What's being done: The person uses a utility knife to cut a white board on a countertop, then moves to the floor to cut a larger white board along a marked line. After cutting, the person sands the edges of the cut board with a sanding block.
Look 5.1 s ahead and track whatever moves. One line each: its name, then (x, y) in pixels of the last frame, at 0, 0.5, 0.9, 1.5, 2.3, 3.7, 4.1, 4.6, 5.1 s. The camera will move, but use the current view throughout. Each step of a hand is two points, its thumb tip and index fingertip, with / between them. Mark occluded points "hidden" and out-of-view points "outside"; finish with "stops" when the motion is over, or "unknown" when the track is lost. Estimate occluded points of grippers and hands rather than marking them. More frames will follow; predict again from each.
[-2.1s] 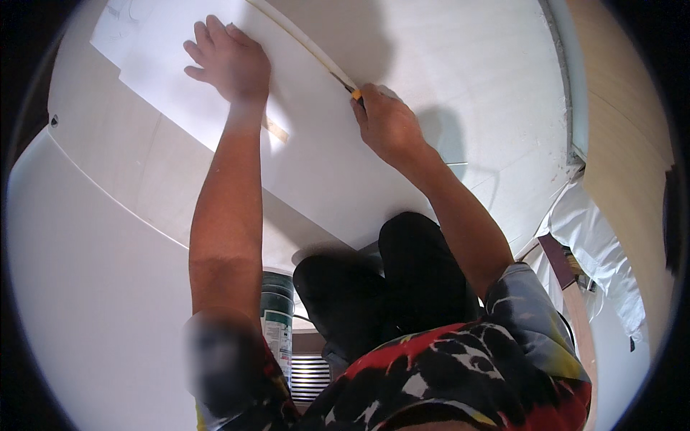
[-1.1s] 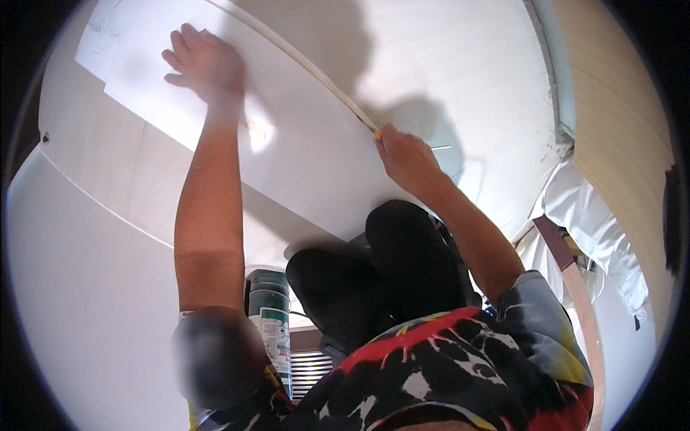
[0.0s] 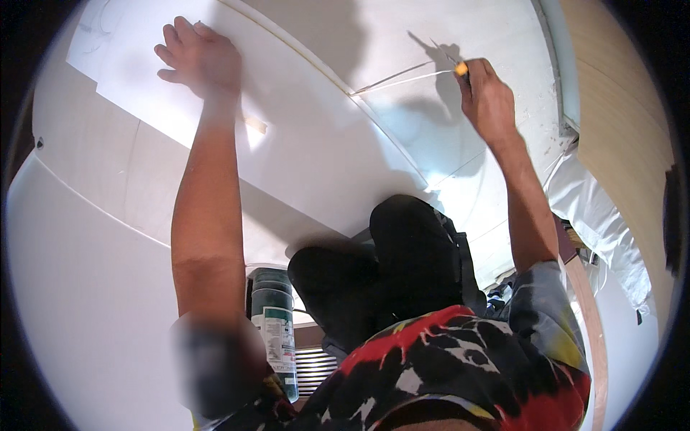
yellow and black utility knife: (461, 70) (337, 75) (338, 80) (378, 107) (491, 24) outside (294, 33) outside outside
long thin white laminate strip: (403, 82) (433, 107) (433, 107) (433, 107) (433, 107) hidden hidden hidden hidden
left hand: (199, 30)/(188, 26) (203, 27)/(188, 22) (200, 25)/(186, 20) (200, 27)/(185, 19) (206, 31)/(186, 23) (221, 39)/(195, 33) stops
right hand: (459, 84)/(467, 74) (336, 83)/(348, 80) (343, 90)/(356, 89) (377, 110)/(381, 95) (471, 18)/(479, 11) outside (292, 34)/(308, 34) outside outside

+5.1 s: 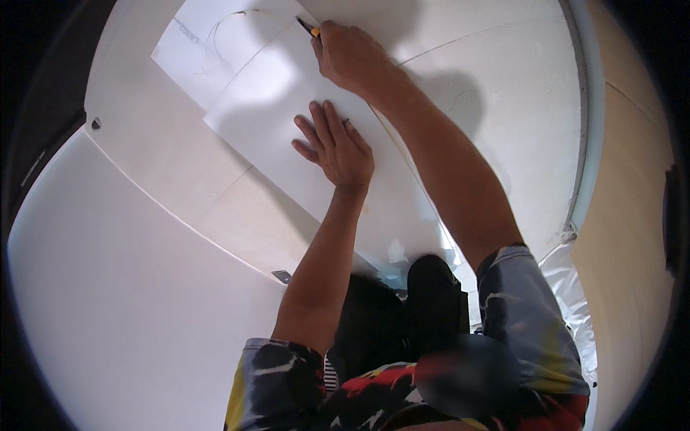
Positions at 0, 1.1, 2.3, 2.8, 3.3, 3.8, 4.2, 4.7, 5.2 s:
yellow and black utility knife: (315, 32) (455, 196) (531, 76) (440, 86) (378, 112) (379, 108) (370, 110) (378, 120) (391, 123)
long thin white laminate strip: hidden (430, 167) hidden (512, 124) stops
right hand: (316, 44)/(332, 45) (455, 197)/(461, 192) (511, 86)/(522, 80) (425, 93)/(439, 90) (381, 116)/(391, 113) (377, 115)/(385, 112) (370, 119)/(378, 115) (378, 126)/(386, 123) (388, 133)/(398, 133)

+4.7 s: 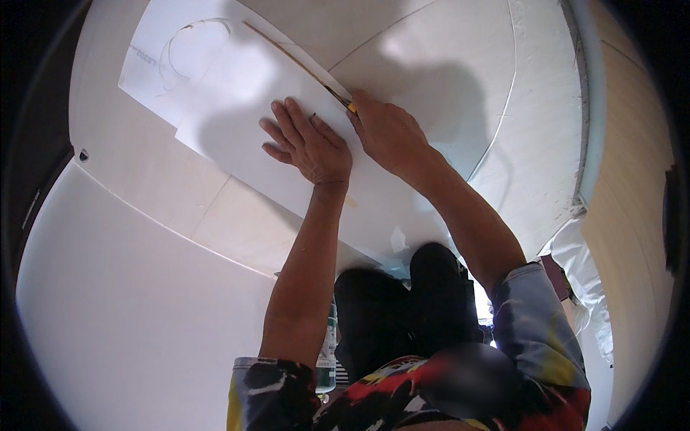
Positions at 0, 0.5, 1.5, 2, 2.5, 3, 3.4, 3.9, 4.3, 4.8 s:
yellow and black utility knife: (351, 108) (363, 111) (356, 95) (372, 133) (443, 195) (435, 173) (431, 183) (426, 279) (433, 271) (509, 228)
white laminated plywood board: (349, 192) (349, 192) (349, 192) (349, 192) (349, 192) (357, 181) (353, 178) (360, 250) (361, 267) (350, 218)
left hand: (317, 117)/(286, 101) (316, 120)/(284, 104) (316, 121)/(285, 106) (318, 116)/(286, 101) (320, 111)/(292, 93) (368, 218)/(337, 212) (374, 228)/(345, 229) (374, 270)/(374, 248) (366, 252)/(347, 240) (339, 226)/(318, 212)
right hand: (353, 115)/(361, 109) (362, 121)/(374, 120) (354, 107)/(365, 105) (372, 135)/(382, 134) (419, 208)/(441, 187) (423, 190)/(436, 173) (422, 206)/(433, 196) (418, 302)/(431, 292) (419, 291)/(426, 288) (516, 232)/(520, 227)

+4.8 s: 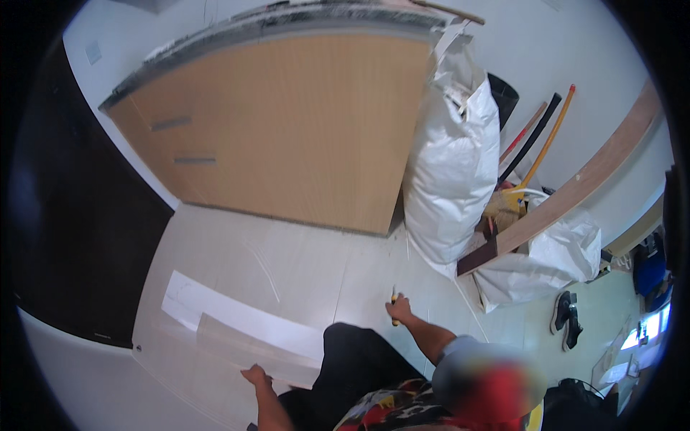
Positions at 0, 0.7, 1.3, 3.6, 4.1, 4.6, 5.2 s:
white laminated plywood board: (257, 358) (261, 354) (262, 351) (240, 364) (243, 365) (244, 372) (241, 372)
metal hand plane: hidden hidden hidden hidden hidden (402, 57) (276, 359)
left hand: (255, 365)/(244, 361) (269, 368)/(256, 370) (268, 367)/(256, 369) (286, 382)/(258, 377) (285, 383)/(260, 387) (280, 379)/(271, 383) (291, 377)/(276, 376)
right hand: (389, 299)/(395, 294) (360, 181)/(362, 178) (377, 13)/(397, 15) unknown

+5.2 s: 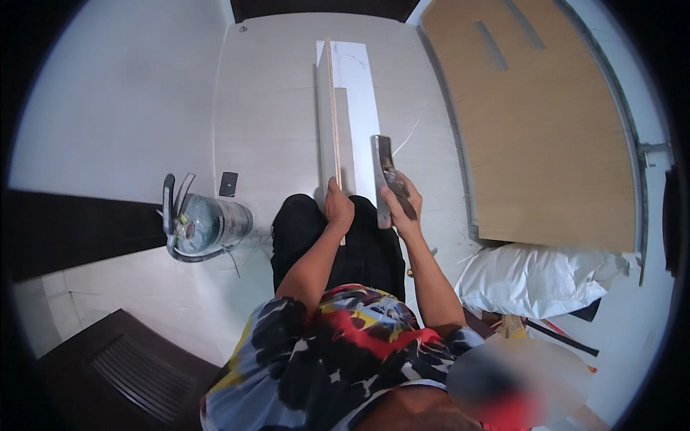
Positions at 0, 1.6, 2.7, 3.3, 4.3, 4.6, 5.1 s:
white laminated plywood board: (331, 140) (343, 152) (337, 146) (342, 141) (342, 141) (349, 132) (330, 129)
metal hand plane: (387, 181) (335, 76) (329, 49) (334, 45) (340, 89) (351, 23) (402, 153)
left hand: (340, 194)/(332, 178) (348, 211)/(337, 192) (344, 213)/(332, 194) (345, 213)/(335, 193) (348, 212)/(336, 191) (352, 208)/(339, 189) (333, 114)/(329, 92)
right hand: (384, 188)/(394, 172) (330, 84)/(336, 83) (322, 54)/(328, 60) (329, 51)/(333, 59) (333, 96)/(341, 89) (349, 16)/(352, 22) (427, 138)/(399, 143)

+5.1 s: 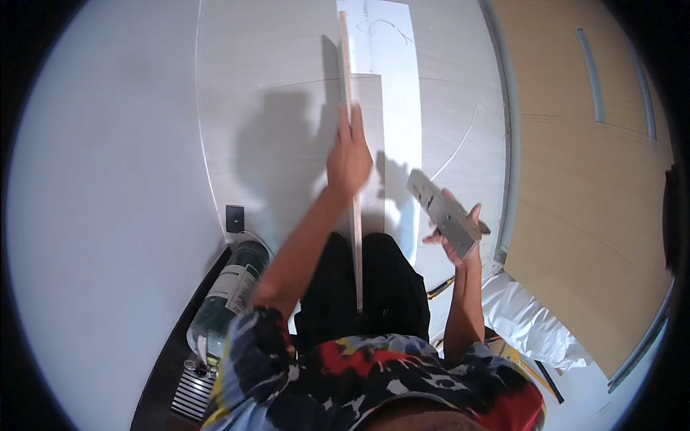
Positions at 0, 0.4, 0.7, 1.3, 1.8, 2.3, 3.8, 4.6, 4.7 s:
white laminated plywood board: (351, 156) (347, 167) (357, 185) (356, 190) (356, 190) (356, 190) (371, 149) stops
metal hand plane: (444, 213) (450, 262) (489, 227) (458, 281) (468, 320) (455, 323) (398, 9) (401, 57) (400, 16)
left hand: (356, 142)/(350, 107) (353, 65)/(336, 33) (370, 173)/(362, 147) (462, 280)/(459, 275) (468, 324)/(469, 311) (456, 322)/(461, 315) (391, 257)/(377, 233) stops
right hand: (480, 203)/(443, 191) (490, 249)/(449, 242) (504, 228)/(496, 212) (482, 320)/(477, 291) (444, 337)/(451, 329) (485, 328)/(486, 321) (379, 10)/(399, 19) (383, 76)/(403, 77) (378, 22)/(402, 32)

